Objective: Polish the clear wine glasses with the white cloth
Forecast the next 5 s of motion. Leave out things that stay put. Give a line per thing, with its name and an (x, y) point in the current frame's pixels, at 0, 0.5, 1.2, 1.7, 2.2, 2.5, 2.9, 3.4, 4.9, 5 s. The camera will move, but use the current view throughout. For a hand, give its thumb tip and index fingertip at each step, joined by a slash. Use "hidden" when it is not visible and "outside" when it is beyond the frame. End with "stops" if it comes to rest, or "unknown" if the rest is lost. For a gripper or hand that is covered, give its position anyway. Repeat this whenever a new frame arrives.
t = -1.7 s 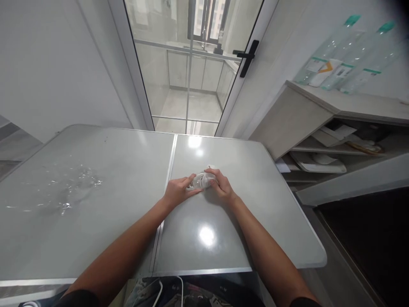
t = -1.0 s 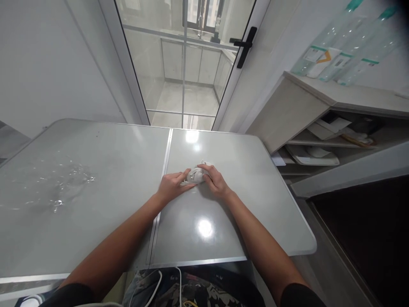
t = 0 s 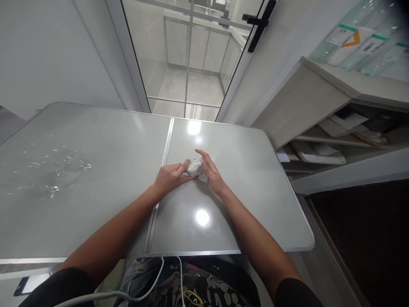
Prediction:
white cloth: (198, 168) (196, 168) (198, 166) (197, 169) (200, 170) (198, 167) (208, 169) (200, 159) (204, 176) (202, 171)
clear wine glass: (192, 168) (193, 169) (193, 168) (192, 171) (195, 172) (193, 168) (199, 172) (197, 168) (200, 171) (201, 168)
left hand: (193, 175)/(190, 163) (194, 178)/(191, 164) (195, 177)/(191, 164) (196, 179)/(193, 167) (198, 182)/(195, 168) (192, 177)/(189, 165) (197, 184)/(198, 170) (194, 175)/(191, 171) (199, 173)/(197, 185) (199, 175)/(197, 183)
right hand: (201, 162)/(195, 152) (203, 164)/(196, 156) (203, 162)/(196, 159) (204, 167)/(197, 163) (205, 165)/(199, 162) (202, 162)/(196, 157) (208, 165)/(206, 161) (212, 159)/(204, 150) (208, 168)/(204, 151) (200, 170)/(204, 152)

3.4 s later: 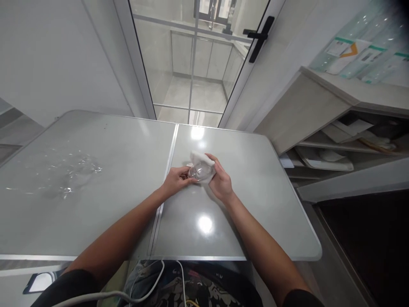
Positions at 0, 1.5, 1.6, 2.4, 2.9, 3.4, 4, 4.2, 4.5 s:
white cloth: (203, 164) (208, 181) (205, 176) (198, 178) (197, 179) (190, 195) (191, 187) (200, 196) (192, 186)
clear wine glass: (200, 172) (204, 175) (204, 172) (199, 168) (200, 168) (186, 170) (186, 169) (191, 171) (185, 168)
left hand: (197, 180)/(195, 176) (202, 178)/(200, 190) (203, 179)/(200, 187) (197, 177)/(199, 177) (191, 173)/(188, 180) (190, 169)/(188, 161) (189, 169)/(189, 159) (184, 164)/(192, 160) (188, 166)/(186, 158)
right hand: (215, 164)/(207, 156) (211, 173)/(207, 157) (203, 174)/(207, 157) (212, 164)/(196, 167) (197, 173)/(199, 168) (187, 186)/(189, 183) (189, 181)/(193, 181) (191, 183)/(192, 186) (189, 180)/(193, 180)

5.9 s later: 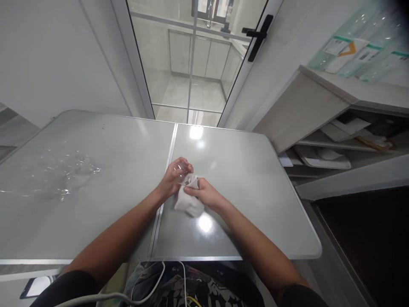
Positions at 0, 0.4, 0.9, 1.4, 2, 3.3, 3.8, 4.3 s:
white cloth: (189, 198) (188, 191) (197, 175) (202, 179) (201, 182) (208, 174) (224, 167) (206, 182)
clear wine glass: (181, 172) (179, 172) (176, 166) (184, 174) (183, 176) (206, 150) (229, 145) (229, 145)
left hand: (182, 170)/(185, 165) (179, 169)/(180, 163) (182, 177)/(173, 163) (192, 188)/(184, 172) (192, 188)/(186, 173) (183, 161)/(179, 150) (182, 160)/(184, 156) (107, 187)/(123, 190)
right hand: (183, 188)/(188, 190) (193, 178)/(193, 181) (201, 169)/(196, 171) (200, 174)/(200, 173) (199, 176)/(200, 174) (213, 178)/(206, 163) (226, 169)/(224, 159) (212, 165)/(207, 167)

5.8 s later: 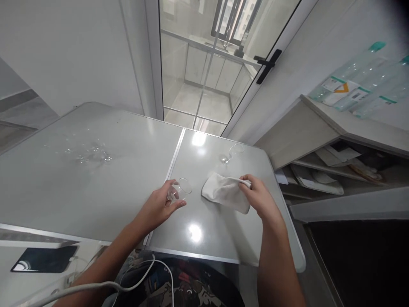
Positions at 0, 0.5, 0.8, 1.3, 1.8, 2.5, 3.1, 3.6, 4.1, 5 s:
white cloth: (226, 192) (199, 217) (207, 197) (209, 184) (207, 184) (207, 193) (208, 182) (199, 183) (206, 186) (213, 189)
clear wine glass: (178, 191) (195, 222) (203, 201) (204, 189) (201, 190) (198, 197) (200, 192) (199, 187) (206, 197) (210, 187)
left hand: (183, 200)/(178, 186) (195, 236)/(201, 216) (197, 209)/(197, 193) (200, 196)/(200, 185) (202, 201)/(200, 190) (203, 207)/(197, 204) (204, 192)/(206, 192) (203, 197)/(201, 203) (208, 208)/(202, 217) (204, 207)/(197, 213)
right hand: (238, 183)/(236, 185) (206, 239)/(196, 213) (214, 196)/(207, 178) (214, 194)/(210, 170) (212, 191)/(205, 175) (216, 196)/(205, 181) (229, 183)/(215, 178) (206, 195)/(209, 176) (209, 200)/(206, 188) (205, 195)/(209, 186)

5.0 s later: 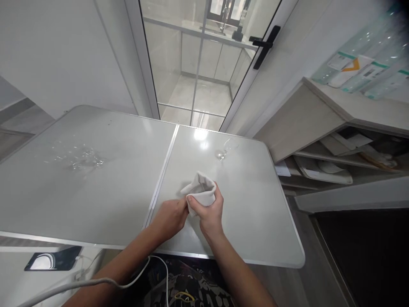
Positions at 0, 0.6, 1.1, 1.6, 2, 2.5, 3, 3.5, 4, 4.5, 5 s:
white cloth: (201, 191) (202, 184) (198, 207) (204, 208) (202, 209) (203, 223) (190, 199) (183, 215) (176, 225) (204, 196) (193, 194)
clear wine glass: (199, 188) (190, 186) (189, 207) (190, 210) (194, 215) (195, 214) (184, 188) (174, 200) (167, 198) (172, 209) (177, 218)
left hand: (194, 210)/(187, 215) (186, 201)/(184, 209) (183, 214)/(180, 218) (187, 222)/(176, 231) (186, 226)/(179, 236) (181, 220)/(177, 220) (185, 207)/(191, 210) (181, 206)/(178, 187) (183, 207)/(179, 195) (181, 210)/(173, 201) (190, 224)/(189, 219)
right hand: (191, 198)/(198, 187) (192, 200)/(201, 177) (201, 215)/(197, 201) (200, 217)/(196, 198) (214, 209)/(200, 196) (196, 209)/(197, 215) (188, 201)/(187, 188) (183, 210)/(178, 209) (172, 221)/(173, 220) (207, 197)/(203, 191) (193, 203)/(189, 199)

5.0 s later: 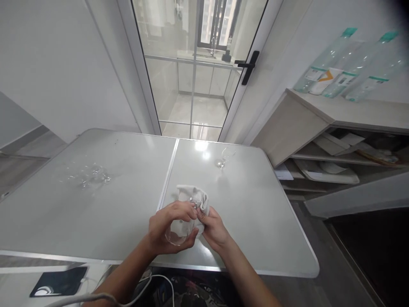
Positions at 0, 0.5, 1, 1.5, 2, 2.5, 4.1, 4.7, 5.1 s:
white cloth: (195, 202) (195, 203) (198, 217) (201, 230) (233, 200) (234, 182) (222, 210) (204, 211) (227, 197)
clear wine glass: (181, 225) (183, 233) (185, 226) (201, 202) (239, 180) (241, 161) stops
clear wine glass: (73, 180) (73, 180) (73, 180) (73, 180) (73, 180) (73, 180) (85, 203) (180, 202) (187, 207)
left hand: (194, 230)/(191, 224) (198, 238)/(196, 233) (198, 225)/(196, 217) (212, 204)/(206, 195) (188, 198)/(185, 190) (134, 205)/(135, 205) (119, 196)/(113, 201) (193, 204)/(185, 206) (190, 212)/(184, 213)

